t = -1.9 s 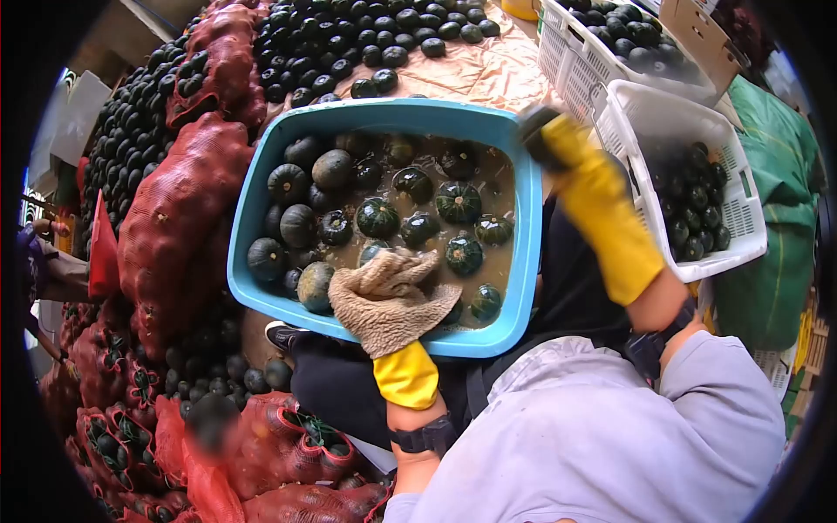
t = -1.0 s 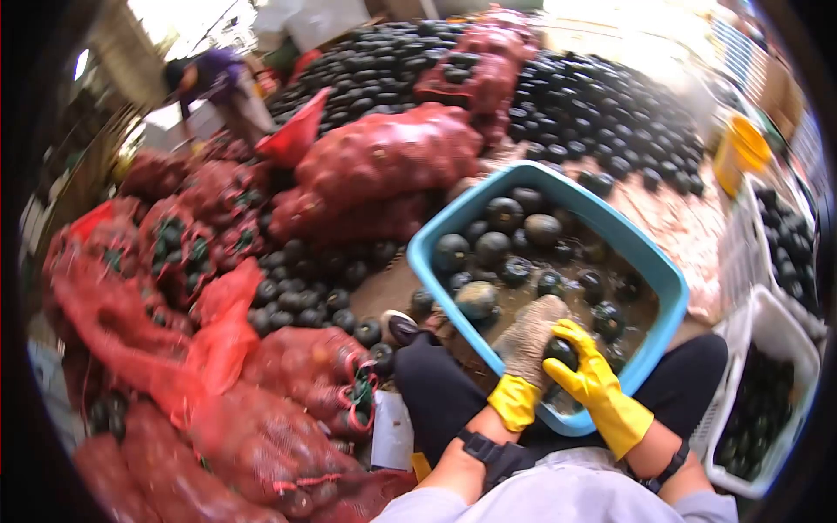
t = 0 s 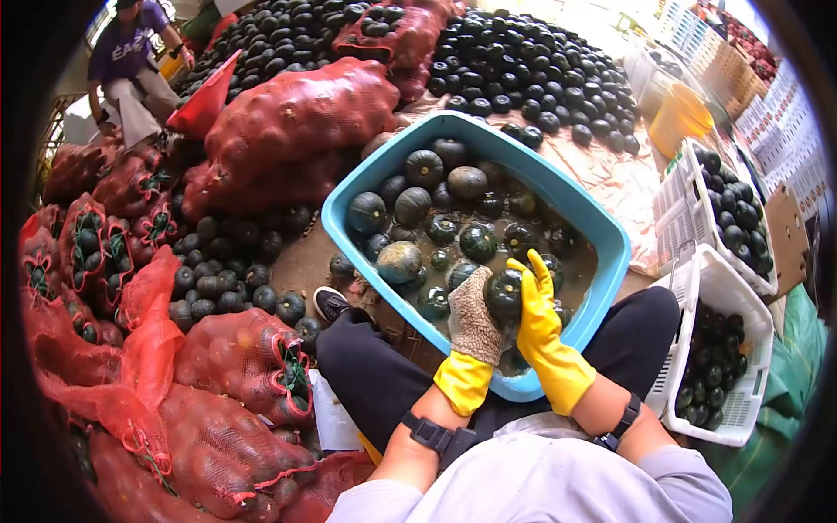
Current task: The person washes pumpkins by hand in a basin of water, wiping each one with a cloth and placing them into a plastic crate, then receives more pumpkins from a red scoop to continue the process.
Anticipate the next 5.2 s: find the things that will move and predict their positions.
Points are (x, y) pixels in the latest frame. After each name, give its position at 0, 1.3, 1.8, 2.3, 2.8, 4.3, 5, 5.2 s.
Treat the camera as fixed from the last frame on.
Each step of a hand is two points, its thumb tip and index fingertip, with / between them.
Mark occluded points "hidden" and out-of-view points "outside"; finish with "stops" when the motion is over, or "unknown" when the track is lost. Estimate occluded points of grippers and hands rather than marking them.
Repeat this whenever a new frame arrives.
beige fluffy cloth: (473, 318) (484, 313) (494, 326) (484, 318) (469, 317) (477, 314) (487, 325) (486, 325)
small glossy green pumpkin: hidden hidden (512, 283) (506, 285) (501, 304) hidden hidden hidden
green pumpkin with orange patch: (548, 271) (548, 271) (548, 271) (548, 271) (548, 271) (541, 266) (561, 262) (562, 262)
left hand: (520, 299)/(502, 273) (512, 335)/(518, 295) (519, 278)/(528, 272) (522, 299)/(522, 283) (523, 319)/(508, 276) (509, 303)/(503, 286) (496, 303)/(514, 288) (482, 302)/(511, 288)
right hand: (512, 281)/(517, 258) (524, 329)/(523, 312) (491, 287)/(500, 269) (492, 290)/(493, 273) (493, 322)/(495, 276) (523, 276)/(547, 249) (547, 254)/(565, 244) (548, 251)/(567, 244)

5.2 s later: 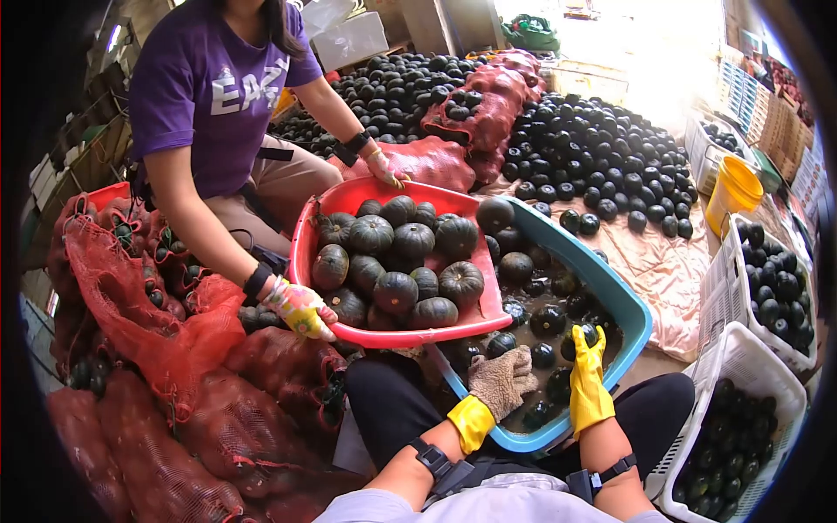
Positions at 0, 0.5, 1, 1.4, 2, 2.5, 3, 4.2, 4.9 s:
beige fluffy cloth: (501, 380) (503, 385) (500, 390) (500, 392) (496, 384) (488, 373) (509, 369) (500, 372) (483, 368)
green pumpkin with orange patch: (585, 337) (581, 339) (584, 340) (578, 350) (582, 344) (578, 322) (548, 338) (527, 349) (514, 355)
left hand: (500, 360)/(529, 353) (529, 379)/(534, 364) (541, 389)/(541, 359) (529, 356)/(537, 351) (525, 368)/(520, 357) (518, 365)/(519, 350) (544, 355)/(543, 325) (537, 362)/(529, 332) (528, 360)/(519, 336)
right hand: (574, 327)/(596, 323) (569, 330)/(593, 325) (574, 330)/(594, 326) (581, 334)/(587, 331) (589, 331)/(602, 328) (614, 318)/(585, 299) (524, 348)/(548, 322) (529, 347)/(547, 322) (514, 352)/(530, 328)

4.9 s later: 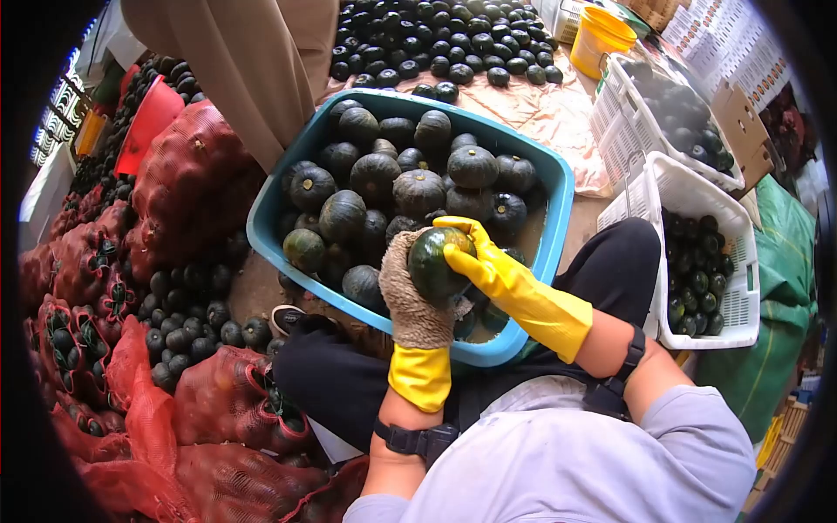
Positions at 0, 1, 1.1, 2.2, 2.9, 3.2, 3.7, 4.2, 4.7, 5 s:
beige fluffy cloth: (415, 298) (407, 288) (406, 288) (411, 280) (418, 301) (401, 305) (414, 309) (413, 296) (427, 293) (423, 293)
green pumpkin with orange patch: (439, 263) (468, 291) (464, 295) (461, 247) (435, 270) (435, 290) (439, 267) (445, 261) (460, 270) (488, 258)
left hand: (463, 262)/(437, 238) (435, 264)/(425, 244) (433, 262)/(423, 247) (423, 237)/(428, 233) (474, 271)/(435, 221) (458, 297)/(437, 253) (459, 274)/(420, 246) (461, 276)/(423, 240) (460, 282)/(449, 237) (462, 283)/(438, 267)
right hand: (441, 260)/(443, 222) (478, 267)/(462, 271) (473, 271)/(457, 273) (455, 272)/(448, 224) (427, 271)/(417, 243) (432, 270)/(421, 241) (440, 277)/(442, 237) (442, 279)/(442, 235) (452, 296)/(452, 241) (510, 252)/(488, 224)

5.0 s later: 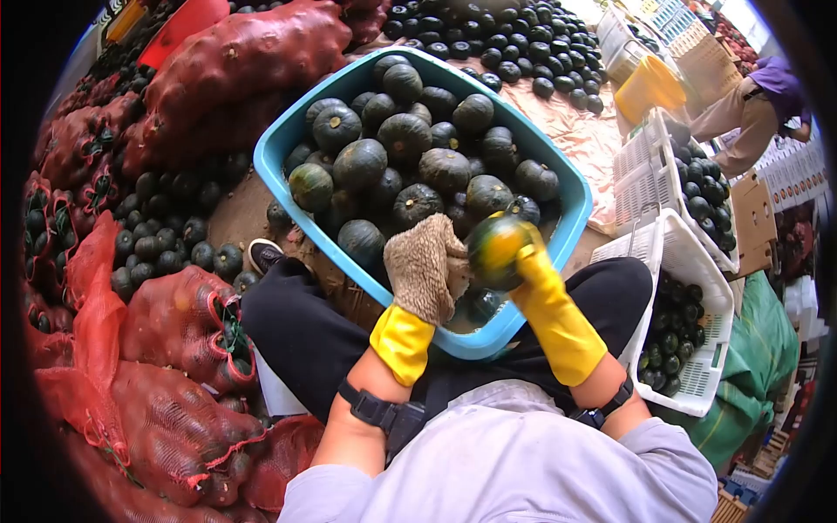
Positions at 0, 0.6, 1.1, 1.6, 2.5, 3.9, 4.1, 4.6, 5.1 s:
beige fluffy cloth: (424, 267) (425, 255) (435, 244) (454, 271) (411, 263) (431, 255) (439, 258) (450, 264) (444, 256)
large gray-green pumpkin: (488, 196) (484, 192) (453, 264) (468, 252) (455, 258) hidden hidden hidden hidden
dark pumpkin with pale stem: (523, 211) (523, 211) (523, 211) (523, 211) (523, 211) (523, 211) (512, 212) (509, 219) (504, 229)
left hand: (465, 268)/(447, 245) (445, 215)/(452, 208) (510, 244)/(498, 207) (511, 235)/(502, 207) (483, 264)/(463, 225) (436, 205)/(457, 204) (466, 237)/(459, 219) (479, 241)/(478, 224) (463, 227)/(462, 214)
right hand: (527, 252)/(509, 219) (469, 196)/(477, 176) (441, 259)/(457, 213) (435, 254)/(446, 217) (456, 255)/(457, 218) (643, 222)/(636, 196) (502, 206)/(504, 192) (485, 227)/(488, 204) (492, 232)/(482, 219)

